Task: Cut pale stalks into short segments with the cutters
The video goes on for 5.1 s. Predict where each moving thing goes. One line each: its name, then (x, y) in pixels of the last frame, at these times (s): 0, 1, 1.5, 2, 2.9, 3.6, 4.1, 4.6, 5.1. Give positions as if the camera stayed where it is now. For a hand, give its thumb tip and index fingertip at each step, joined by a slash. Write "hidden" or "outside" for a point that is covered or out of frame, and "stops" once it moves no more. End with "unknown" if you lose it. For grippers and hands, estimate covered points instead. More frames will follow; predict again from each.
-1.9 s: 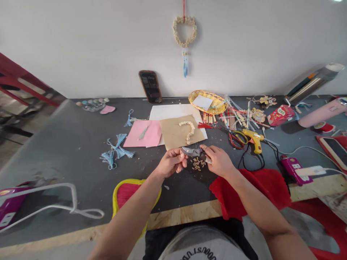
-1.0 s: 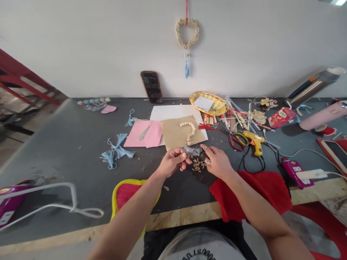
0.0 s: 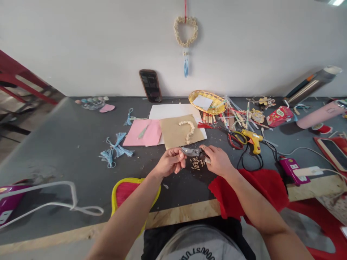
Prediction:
cutters with cream and red handles: (196, 152) (196, 155) (197, 149) (197, 151) (197, 154) (208, 142) (218, 135) (216, 133) (216, 133)
short pale stalk: (182, 152) (182, 156) (184, 150) (182, 151) (183, 155) (175, 149) (184, 151) (198, 156) (191, 156)
left hand: (185, 155)/(184, 158) (183, 160)/(184, 165) (187, 151)/(184, 156) (186, 154)/(185, 158) (185, 157)/(184, 163) (175, 152)/(174, 158) (185, 154)/(185, 155) (202, 159)/(197, 159) (194, 158)/(190, 158)
right hand: (205, 157)/(200, 146) (206, 157)/(198, 148) (207, 155)/(202, 142) (207, 155)/(200, 145) (207, 157)/(199, 145) (214, 149)/(208, 139) (218, 143)/(221, 142) (221, 143)/(215, 142) (208, 153)/(203, 150)

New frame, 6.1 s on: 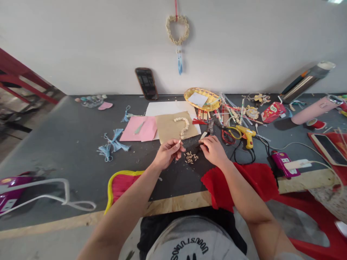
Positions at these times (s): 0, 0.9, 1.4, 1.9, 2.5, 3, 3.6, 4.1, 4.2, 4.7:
cutters with cream and red handles: (210, 128) (210, 128) (208, 129) (212, 129) (217, 115) (224, 116) (216, 128) stops
cutters with red handles: (221, 128) (221, 128) (213, 124) (218, 126) (226, 113) (231, 115) (196, 133) (188, 142) stops
short pale stalk: (179, 143) (176, 142) (175, 142) (176, 141) (175, 141) (175, 141) (171, 136) (172, 137) stops
left hand: (181, 144)/(181, 145) (176, 144)/(178, 144) (176, 144)/(178, 144) (176, 143)/(177, 143) (175, 143)/(177, 144) (175, 143)/(177, 143) (174, 139)/(175, 139) stops
right hand: (202, 145)/(198, 144) (215, 134)/(215, 132) (209, 135)/(214, 128) (218, 130)/(218, 125) (223, 123)/(225, 118) (227, 126)/(227, 128) (207, 147)/(201, 145) (203, 153)/(195, 150) stops

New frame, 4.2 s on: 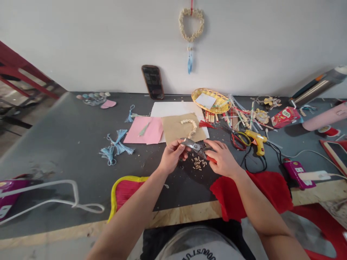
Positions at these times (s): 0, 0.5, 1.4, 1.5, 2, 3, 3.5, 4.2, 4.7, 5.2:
cutters with red handles: (197, 147) (196, 148) (196, 150) (196, 150) (198, 153) (198, 156) (212, 139) (223, 135) stops
short pale stalk: (183, 142) (184, 142) (184, 143) (184, 143) (185, 147) (185, 150) (181, 145) (197, 158) stops
left hand: (186, 144)/(186, 145) (187, 145)/(186, 146) (187, 146)/(186, 149) (188, 146)/(186, 149) (187, 151)/(186, 154) (185, 155)/(187, 157) (182, 150)/(183, 153) (198, 159)/(195, 160) stops
right hand: (212, 160)/(204, 156) (212, 160)/(203, 157) (208, 158)/(201, 146) (209, 157)/(201, 146) (211, 160)/(200, 146) (208, 159)/(199, 150) (217, 148)/(217, 134) (200, 158)/(199, 159) (199, 154)/(199, 159) (199, 153)/(199, 158)

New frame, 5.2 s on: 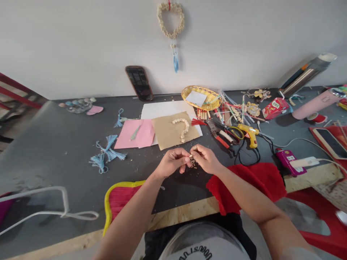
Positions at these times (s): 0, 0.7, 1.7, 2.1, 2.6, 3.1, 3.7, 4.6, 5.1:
cutters with red handles: (214, 131) (214, 131) (214, 131) (214, 131) (214, 131) (216, 132) (216, 138) (199, 147) (200, 143)
short pale stalk: (190, 157) (182, 149) (184, 149) (183, 148) (182, 148) (182, 148) (183, 146) stops
left hand: (190, 158)/(189, 159) (182, 151)/(184, 148) (185, 151)/(186, 147) (186, 151)/(184, 147) (186, 150)/(182, 146) (186, 152)/(183, 146) (185, 149)/(184, 148) (183, 147)/(182, 147) (186, 148)/(185, 149)
right hand: (192, 152)/(192, 156) (197, 149)/(194, 150) (200, 149)/(209, 159) (201, 148)/(208, 159) (214, 142)/(212, 135) (217, 140)/(220, 137) (221, 144)/(216, 142) (210, 153)/(205, 149) (211, 150)/(207, 146)

